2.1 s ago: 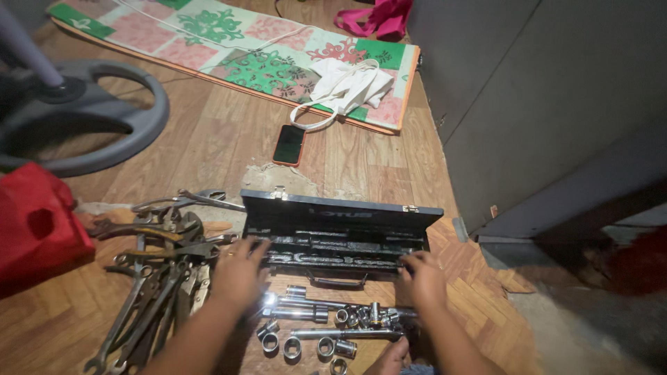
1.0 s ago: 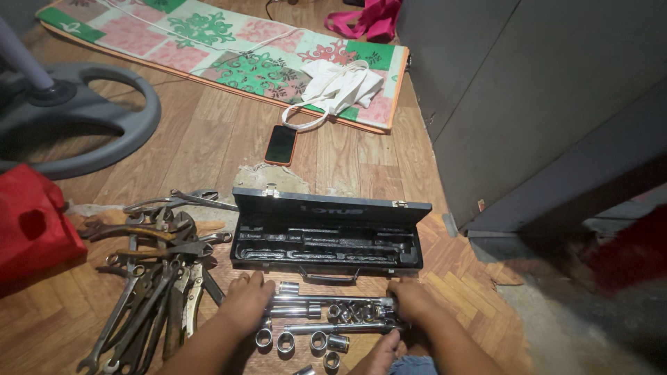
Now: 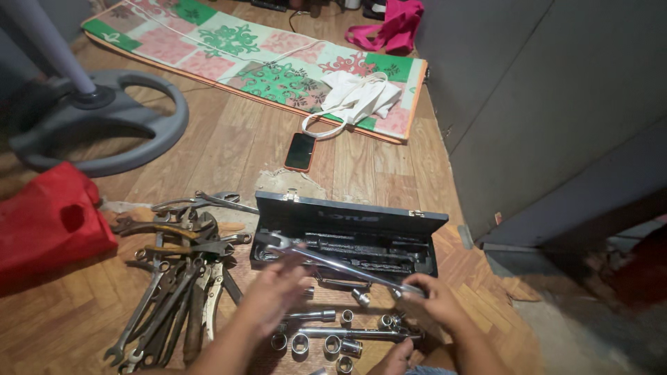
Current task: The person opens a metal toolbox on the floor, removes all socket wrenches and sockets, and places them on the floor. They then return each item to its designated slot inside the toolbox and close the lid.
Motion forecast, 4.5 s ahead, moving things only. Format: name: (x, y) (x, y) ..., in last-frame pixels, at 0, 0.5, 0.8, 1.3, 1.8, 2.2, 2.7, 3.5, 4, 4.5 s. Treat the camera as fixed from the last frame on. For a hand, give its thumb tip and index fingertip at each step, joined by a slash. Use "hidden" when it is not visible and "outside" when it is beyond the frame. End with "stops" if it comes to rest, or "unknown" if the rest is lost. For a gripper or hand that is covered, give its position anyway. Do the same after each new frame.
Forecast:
long chrome breaker bar: (339, 266) (244, 285) (287, 292) (341, 266) (344, 235) stops
chrome ratchet wrench: (356, 333) (356, 333) (356, 333) (356, 333) (356, 333) (356, 333) (356, 333) (352, 331) (354, 302) (350, 277)
left hand: (304, 268)/(307, 258) (258, 277)/(268, 268) (203, 285)/(203, 268) (264, 246)/(261, 240) (279, 239)/(273, 221) (274, 233)/(278, 222) (302, 274)/(309, 255) (309, 334)/(310, 323) (313, 290)/(314, 276) (300, 264)/(305, 269)
right hand: (403, 299)/(402, 288) (332, 325)/(331, 314) (372, 306)/(372, 297) (423, 290)/(422, 274) (413, 244)/(418, 232) (409, 242)/(413, 236) (397, 272)/(401, 257) (371, 339)/(368, 331) (368, 311)/(359, 300) (408, 287)/(405, 270)

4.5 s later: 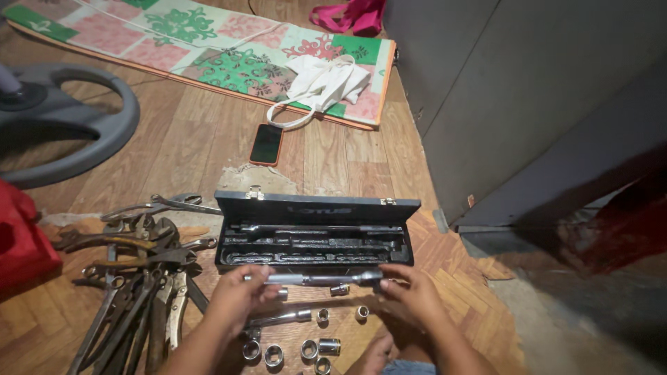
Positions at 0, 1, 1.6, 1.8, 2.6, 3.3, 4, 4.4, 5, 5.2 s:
chrome ratchet wrench: (321, 278) (346, 239) (336, 241) stops
short chrome extension bar: (281, 318) (281, 318) (281, 318) (281, 318) (277, 318) (275, 311) (260, 235) (253, 239) stops
left hand: (266, 269)/(273, 273) (305, 238)/(310, 234) (288, 260)/(289, 249) (264, 296)/(264, 283) (243, 326)/(249, 316) (257, 328)/(260, 309) (248, 234)/(258, 228) (155, 237)/(154, 229) (269, 274)/(274, 240) (273, 274)/(275, 240)
right hand: (381, 284)/(378, 266) (395, 237)/(398, 229) (440, 309)/(451, 301) (429, 314)/(433, 298) (334, 322)/(335, 314) (294, 312)/(291, 303) (374, 279)/(377, 261) (375, 275)/(377, 260) (369, 278)/(372, 266) (367, 286)/(367, 270)

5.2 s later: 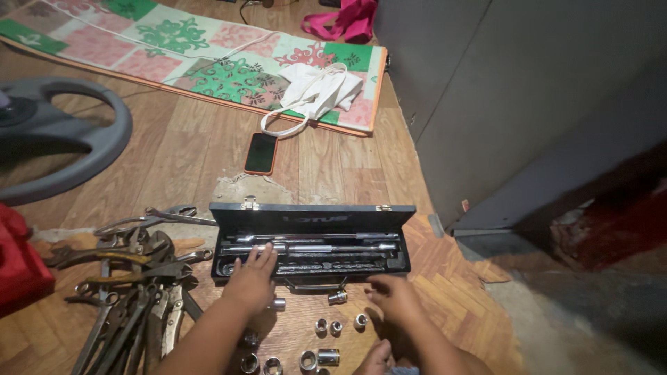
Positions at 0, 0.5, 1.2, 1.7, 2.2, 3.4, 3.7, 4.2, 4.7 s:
large chrome socket: (273, 367) (273, 367) (273, 373) (225, 272) (221, 262) stops
large chrome socket: (308, 360) (308, 360) (308, 360) (308, 360) (308, 360) (248, 261) (241, 262) stops
large chrome socket: outside outside outside outside outside hidden hidden hidden (287, 351)
medium chrome socket: (249, 364) (249, 364) (249, 364) (249, 364) (249, 364) (257, 359) (259, 358) (233, 332) (238, 344)
left hand: (272, 285)/(273, 250) (253, 328)/(254, 297) (268, 373)/(276, 364) (230, 280)/(230, 258) (223, 265)/(229, 258) (254, 356)/(257, 352) (253, 351)/(256, 347) (241, 342)/(236, 326) (247, 356)/(245, 334)
right hand: (367, 294)/(367, 277) (373, 299)/(378, 268) (301, 342)/(300, 334) (337, 299)/(335, 290) (333, 301)/(329, 291) (242, 272)/(244, 254) (240, 270)/(239, 255) outside (289, 372)/(275, 344)

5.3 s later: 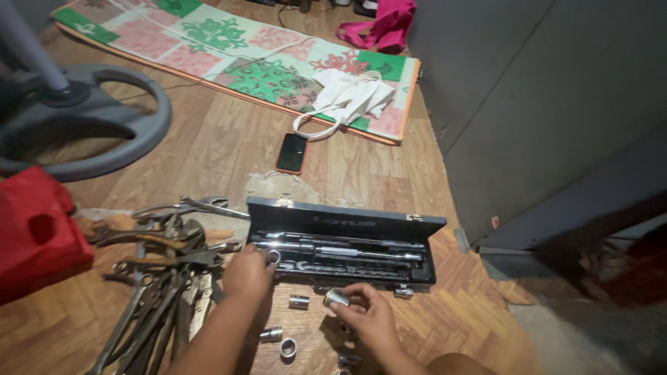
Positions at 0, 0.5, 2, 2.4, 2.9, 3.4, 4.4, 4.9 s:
large chrome socket: (336, 300) (315, 269) (294, 261) (285, 258) stops
medium chrome socket: (288, 348) (288, 348) (288, 348) (288, 348) (288, 348) (291, 347) (303, 260) (302, 261)
left hand: (273, 270)/(268, 265) (257, 253)/(251, 251) (250, 279)/(253, 254) (260, 290)/(267, 258) (276, 307)/(284, 280) (294, 359)/(293, 343) (266, 325)/(270, 319) (311, 361)/(316, 342)
right hand: (335, 305)/(342, 290) (310, 277)/(319, 255) (292, 273)/(293, 251) (287, 268)/(292, 247) (357, 262)/(356, 241) (351, 325)/(347, 305) (300, 269)/(300, 251) (386, 316)/(383, 302)

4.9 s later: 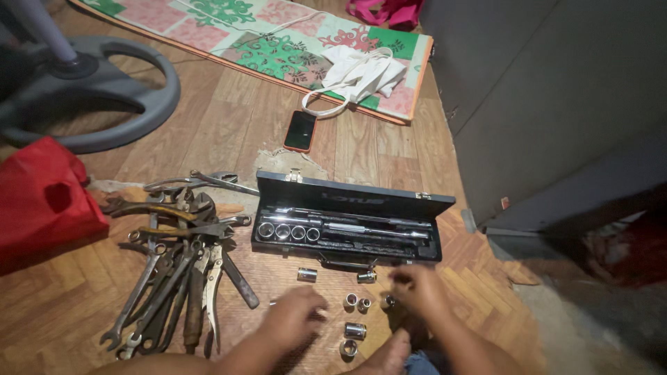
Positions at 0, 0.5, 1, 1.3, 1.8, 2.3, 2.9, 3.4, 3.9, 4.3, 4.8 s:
medium chrome socket: (348, 349) (338, 287) (330, 232) stops
small chrome socket: (306, 275) (306, 275) (306, 275) (306, 275) (306, 275) (306, 275) (323, 257) (339, 236) stops
small chrome socket: (274, 303) (274, 303) (274, 303) (274, 303) (274, 303) (274, 303) (295, 286) (297, 277) (301, 276) (308, 280) (308, 301)
left hand: (319, 326)/(324, 309) (315, 317)/(316, 310) (301, 289)/(301, 275) (299, 288)/(299, 274) (288, 281)/(291, 273) (265, 295)/(269, 288) (298, 297)/(295, 285) (303, 289)/(297, 274) (304, 290)/(301, 273) (306, 292)/(306, 275) (312, 305)/(312, 299)
right hand: (393, 287)/(390, 274) (336, 350)/(340, 352) (329, 241)/(330, 226) (325, 239)/(321, 225) (380, 286)/(377, 278) (350, 287)/(343, 275) (324, 269)/(324, 254) (342, 243)/(344, 227) (371, 250)/(372, 232) (380, 277)/(376, 268) (358, 329)/(358, 320)

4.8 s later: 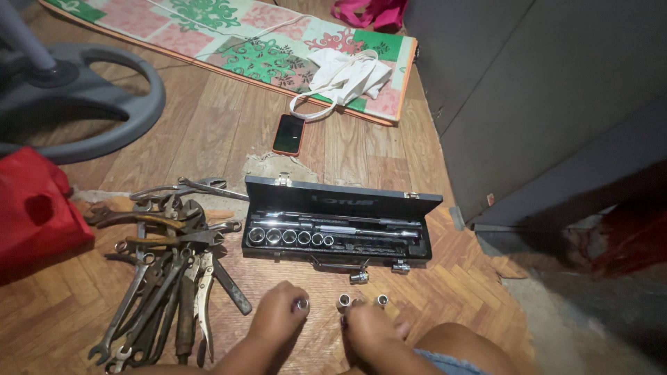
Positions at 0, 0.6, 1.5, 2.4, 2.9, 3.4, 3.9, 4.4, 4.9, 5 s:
medium chrome socket: (348, 321) (360, 262) (341, 239) stops
small chrome socket: (343, 302) (343, 302) (343, 302) (343, 302) (343, 302) (346, 301) (354, 242) (353, 242) hidden hidden
left hand: (306, 308)/(306, 302) (307, 316)/(307, 300) (311, 307)/(307, 289) (308, 307)/(306, 288) (302, 323)/(302, 300) (306, 321)/(307, 305) (310, 315)/(309, 302) stops
right hand: (353, 329)/(353, 321) (355, 270)/(357, 253) (339, 248)/(342, 234) (333, 249)/(338, 233) (358, 260)/(358, 239) (350, 311)/(345, 293) (357, 247)/(362, 233) (376, 253)/(376, 236) (347, 252)/(346, 240) (343, 251)/(342, 240)

